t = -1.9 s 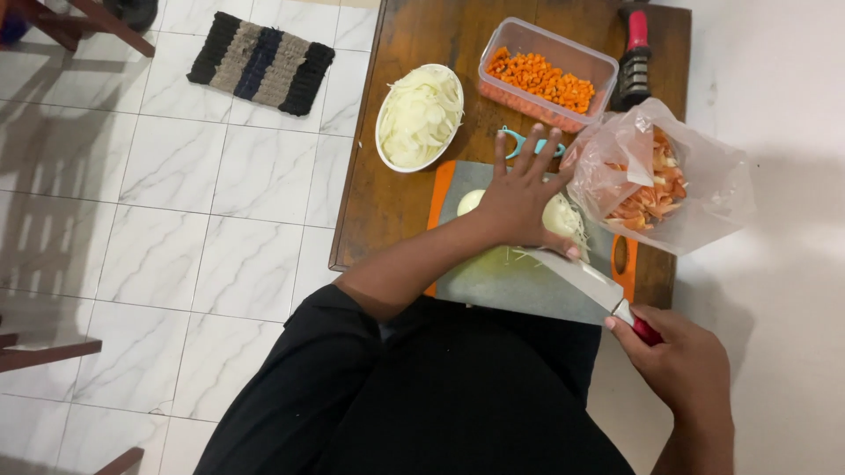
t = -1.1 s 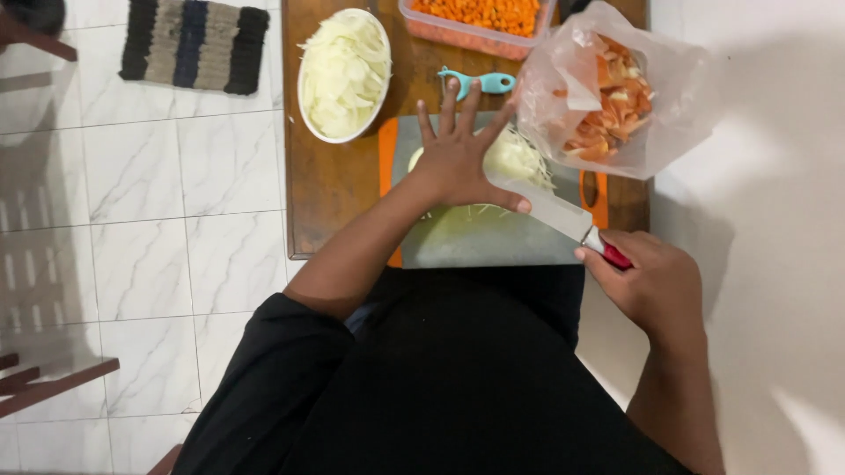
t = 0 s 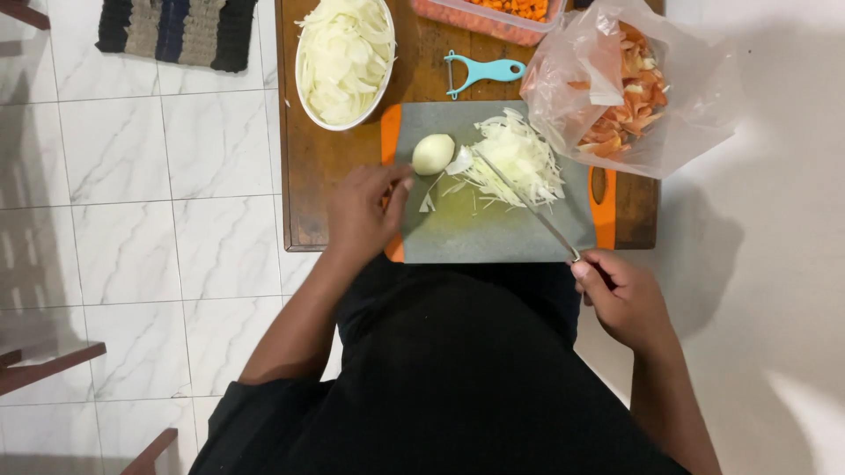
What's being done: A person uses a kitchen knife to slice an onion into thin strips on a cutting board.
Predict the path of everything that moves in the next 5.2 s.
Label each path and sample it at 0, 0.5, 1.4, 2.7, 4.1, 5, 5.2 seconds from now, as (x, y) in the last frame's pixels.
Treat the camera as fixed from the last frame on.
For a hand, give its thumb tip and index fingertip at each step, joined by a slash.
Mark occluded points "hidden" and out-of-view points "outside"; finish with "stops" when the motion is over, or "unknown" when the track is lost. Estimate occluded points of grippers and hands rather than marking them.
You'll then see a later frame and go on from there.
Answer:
kitchen knife with red handle: (547, 224) (531, 261) (521, 233) (504, 249) (515, 250) stops
small onion scrap: (426, 205) (424, 205) (468, 222) hidden (470, 222) (467, 218) (468, 215)
left hand: (410, 186)/(413, 172) (424, 209)/(416, 199) (465, 229)/(467, 220) (471, 234)/(469, 221) (474, 231)/(471, 217) (472, 219)/(467, 219) (476, 217)/(468, 218)
right hand: (575, 264)/(571, 271) (568, 284)/(574, 295) (551, 270)/(542, 287) (529, 284)/(537, 288) (543, 280)/(562, 306) stops

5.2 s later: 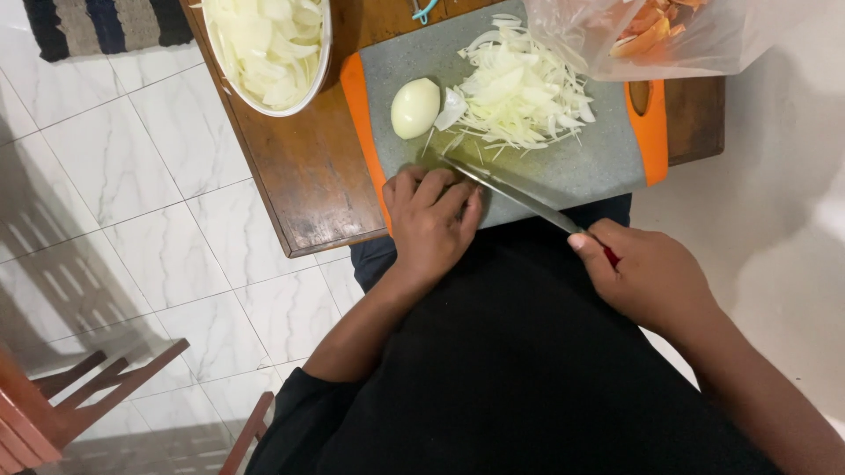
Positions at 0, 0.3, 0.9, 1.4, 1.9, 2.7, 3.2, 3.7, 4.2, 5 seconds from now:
kitchen knife with red handle: (539, 208) (519, 207) (540, 212) (527, 199) (533, 211) (534, 207) (510, 201) (527, 210) (555, 204) (577, 222)
left hand: (480, 186)/(471, 189) (473, 184)/(469, 194) (479, 183)/(473, 182) (482, 176)/(476, 176) (479, 196)/(476, 190) (495, 212)/(482, 190) (501, 233)/(478, 197) (501, 231)/(477, 192) (507, 234)/(479, 182) (449, 126)/(436, 144)
right hand: (579, 240)/(604, 263) (556, 241)/(584, 255) (581, 240)/(603, 269) (568, 222)/(574, 245) (572, 240)/(581, 254) (574, 233)/(591, 255) (542, 228)/(562, 246) (564, 241)/(584, 261) (594, 230)/(621, 264) (621, 248)/(654, 286)

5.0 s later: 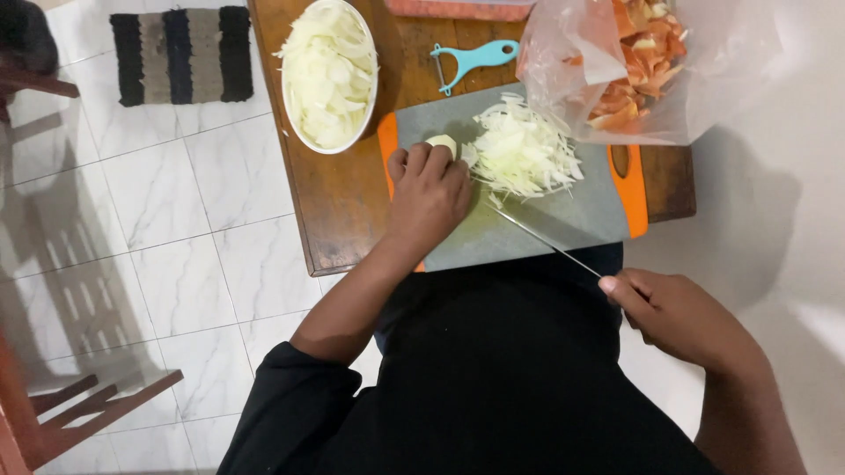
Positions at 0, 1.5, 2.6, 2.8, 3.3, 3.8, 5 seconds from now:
kitchen knife with red handle: (568, 256) (559, 225) (557, 218) (550, 218) (537, 230) (541, 226) (520, 250)
flat white onion layer piece: (469, 156) (478, 196) (481, 208) (481, 209) (472, 205) (481, 216) (484, 217)
left hand: (464, 167)/(452, 180) (475, 212)/(482, 208) (475, 217)/(481, 209) (473, 209)/(476, 204) (479, 216)/(482, 204) (473, 235)/(496, 220) (488, 225)/(483, 220)
right hand: (605, 280)/(635, 315) (597, 257)/(582, 285) (588, 257)/(580, 270) (584, 252)/(573, 274) (568, 259)/(572, 267) (568, 261)/(572, 264) (551, 282)/(569, 295)

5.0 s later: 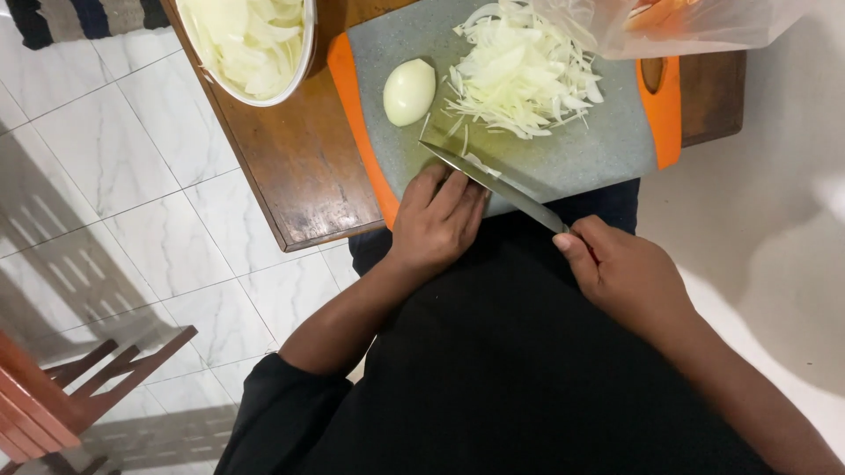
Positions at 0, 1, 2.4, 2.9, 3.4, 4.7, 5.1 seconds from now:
kitchen knife with red handle: (523, 203) (536, 198) (537, 197) (523, 195) (501, 184) (493, 180) (545, 182)
right hand: (562, 241)/(583, 252) (581, 232)/(599, 250) (579, 226)/(609, 252) (564, 229)/(593, 255) (536, 219)/(558, 234) (528, 212)/(552, 227) (586, 212)/(611, 245)

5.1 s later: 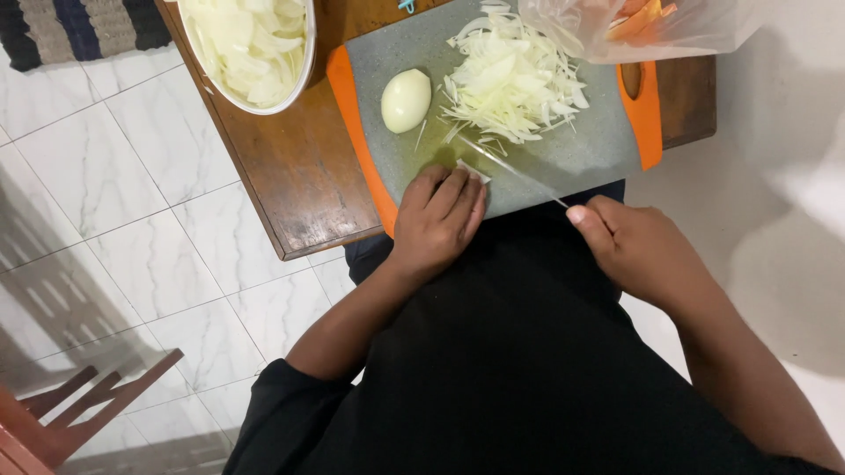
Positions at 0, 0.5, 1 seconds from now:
kitchen knife with red handle: (536, 185) (493, 187) (502, 188)
right hand: (577, 211)/(601, 243) (528, 217)/(551, 234) (537, 213)/(556, 230)

